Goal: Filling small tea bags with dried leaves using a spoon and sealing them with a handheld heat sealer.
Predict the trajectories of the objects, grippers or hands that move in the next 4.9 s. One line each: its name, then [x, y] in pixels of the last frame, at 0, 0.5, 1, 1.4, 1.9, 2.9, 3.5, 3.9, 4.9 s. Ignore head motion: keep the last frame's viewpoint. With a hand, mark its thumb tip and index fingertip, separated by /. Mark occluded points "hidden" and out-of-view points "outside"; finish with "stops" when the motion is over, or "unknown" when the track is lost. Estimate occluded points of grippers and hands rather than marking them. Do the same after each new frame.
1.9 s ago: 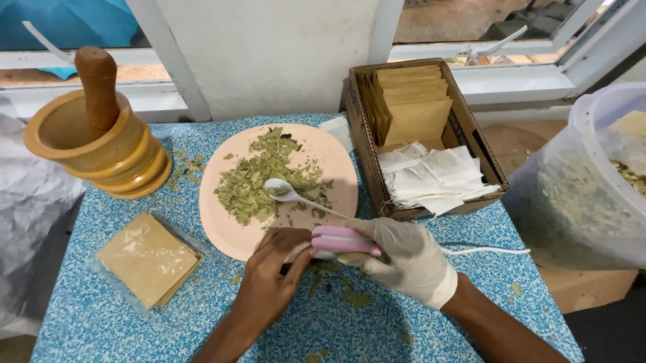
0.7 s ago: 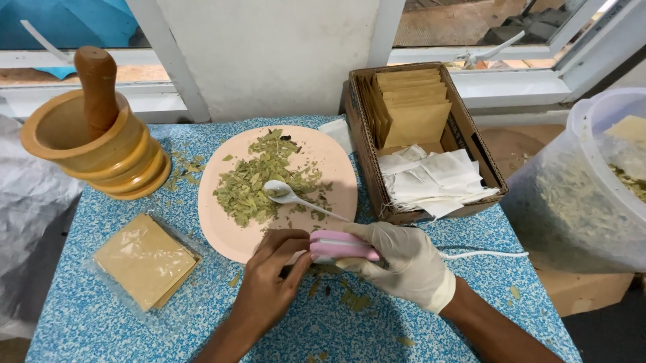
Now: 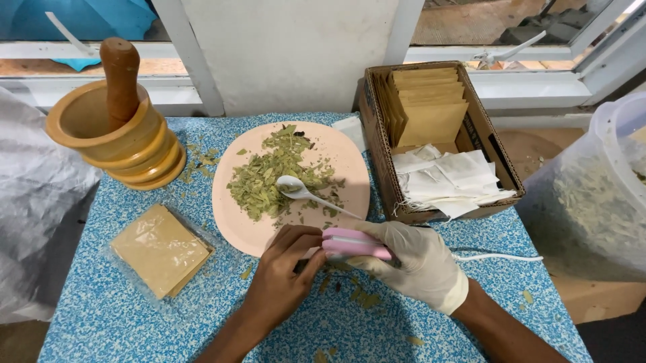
right hand: [357, 260]/[357, 223] [356, 260]/[359, 223] [354, 261]/[358, 223] [356, 261]/[356, 222] [354, 263]/[356, 222] [354, 263]/[355, 221] [353, 263]/[357, 224] [358, 267]/[359, 228] [360, 264]/[367, 231]

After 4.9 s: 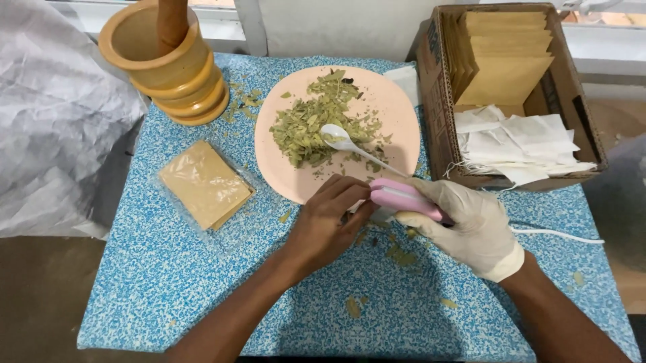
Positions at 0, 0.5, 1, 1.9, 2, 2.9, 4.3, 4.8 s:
pink handheld heat sealer: [429, 207] [431, 207] [428, 208] [433, 210] [435, 209] [474, 194] [564, 258] [564, 258]
filled white tea bag: [378, 212] [377, 212] [376, 212] [376, 211] [378, 210] [374, 187] [353, 161] [361, 168]
left hand: [373, 207]/[378, 194] [372, 207]/[378, 192] [369, 207]/[375, 194] [376, 196]/[376, 192] [381, 198]/[379, 192] [361, 191]/[366, 175] [344, 164]/[343, 161] [361, 168]/[339, 128]
right hand: [404, 223]/[416, 191] [405, 224]/[415, 188] [404, 224]/[415, 188] [391, 217]/[401, 176] [392, 217]/[402, 176] [430, 197]/[460, 140] [381, 188]/[399, 142] [364, 164]/[363, 167]

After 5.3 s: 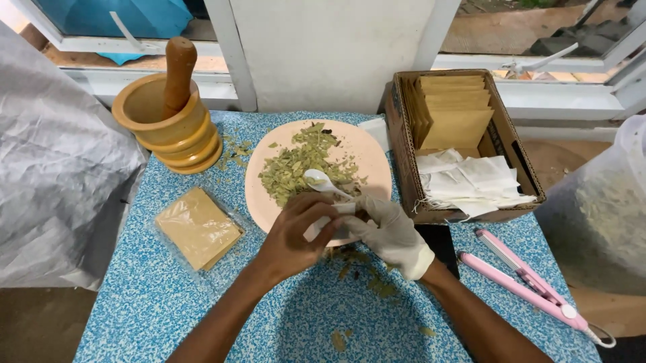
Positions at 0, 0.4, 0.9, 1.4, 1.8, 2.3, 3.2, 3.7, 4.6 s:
filled white tea bag: [340, 213] [332, 204] [261, 175] [261, 173] [260, 173] [266, 174] [325, 208] [326, 208] [328, 213]
brown paper envelope: hidden hidden hidden hidden hidden [300, 227] [337, 249] [336, 244] [334, 250]
left hand: [339, 220]/[339, 221] [330, 214]/[329, 211] [265, 177]/[263, 179] [266, 175]/[264, 178] [265, 175]/[263, 178] [272, 180]/[270, 182] [330, 214]/[330, 213] [332, 213]/[328, 215] [334, 219]/[330, 222]
right hand: [333, 212]/[329, 210] [335, 213]/[335, 207] [257, 224]/[264, 241] [244, 219]/[243, 236] [264, 238]/[260, 253] [330, 210]/[327, 209] [350, 220]/[344, 214] [349, 217]/[342, 207] [342, 222]/[335, 216]

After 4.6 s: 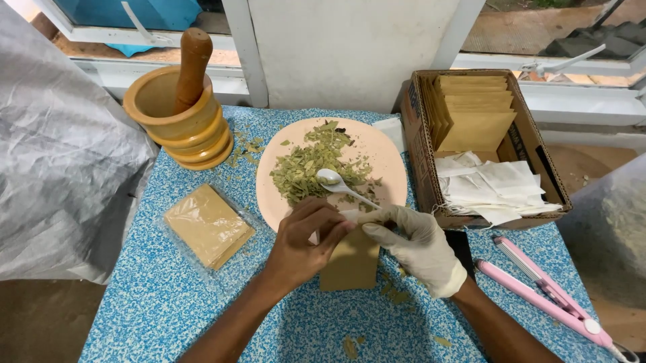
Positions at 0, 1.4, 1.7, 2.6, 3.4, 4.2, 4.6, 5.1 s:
filled white tea bag: [344, 217] [350, 218] [349, 218] [357, 230] hidden [324, 234] stops
brown paper envelope: [350, 256] [353, 261] [351, 268] [352, 271] [350, 211] [352, 207] [344, 205] [329, 199]
left hand: [350, 223]/[346, 226] [351, 223]/[348, 227] [352, 225]/[347, 228] [357, 238]/[352, 241] [361, 228]/[326, 214] [349, 222]/[347, 216] [349, 228]/[343, 219] [345, 225]/[340, 220]
right hand: [359, 228]/[352, 220] [352, 240]/[345, 223] [347, 248]/[341, 231] [367, 248]/[360, 242] [364, 231]/[358, 215] [367, 223]/[362, 211] [367, 221]/[358, 214] [358, 235]/[352, 213]

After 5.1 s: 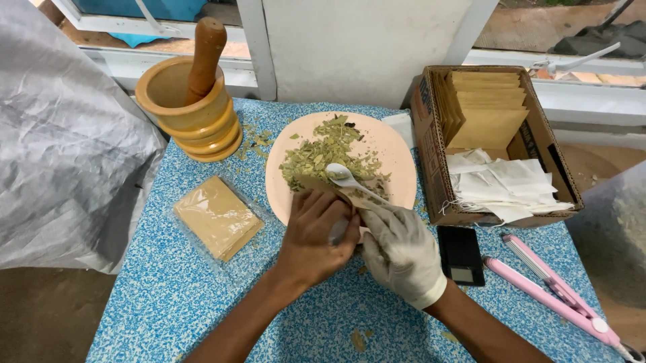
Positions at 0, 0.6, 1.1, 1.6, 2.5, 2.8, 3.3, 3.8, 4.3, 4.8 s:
filled white tea bag: [338, 231] [330, 197] [320, 217] [315, 214] [312, 210] [328, 188] [326, 189] [312, 198] [338, 190] [333, 182]
brown paper envelope: [341, 194] [410, 168] [381, 188] [376, 188] [374, 190] [381, 193] [377, 195] [376, 194] [387, 201] [377, 201]
left hand: [357, 220]/[352, 215] [354, 200]/[332, 201] [345, 196]/[335, 213] [340, 196]/[332, 211] [339, 197]/[329, 206] [341, 196]/[334, 195] [338, 193]/[332, 195] [338, 192]/[331, 196] [344, 200]/[339, 201] [334, 189]/[333, 190]
right hand: [369, 230]/[363, 209] [441, 177]/[449, 168] [419, 195]/[422, 190] [428, 184]/[416, 203] [401, 204]/[408, 196] [406, 202]/[407, 196] [408, 203]/[405, 197] [414, 210]/[409, 200] [418, 207]/[406, 202] [412, 213]/[398, 209]

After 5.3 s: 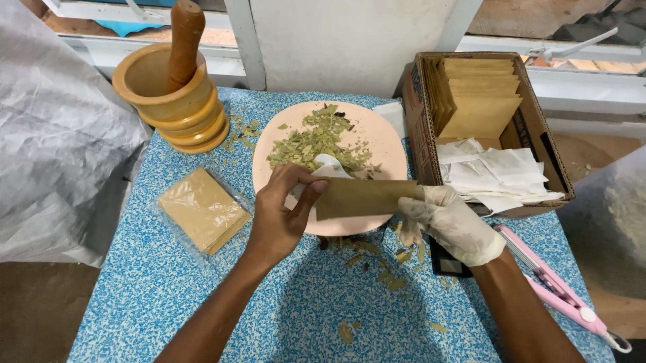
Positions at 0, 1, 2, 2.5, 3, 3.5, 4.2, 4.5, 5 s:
filled white tea bag: [325, 175] [330, 175] [308, 188] [309, 197] [316, 206] [314, 191] [331, 176] stops
brown paper envelope: [367, 198] [365, 199] [373, 182] [374, 186] [377, 192] [374, 200] [367, 205] stops
right hand: [406, 203]/[394, 199] [401, 214]/[383, 203] [419, 210]/[401, 208] [419, 213]/[407, 221] [331, 153]/[328, 171] [345, 163]/[355, 190] [428, 225]/[412, 249] [426, 228]/[391, 241] [427, 226]/[379, 232]

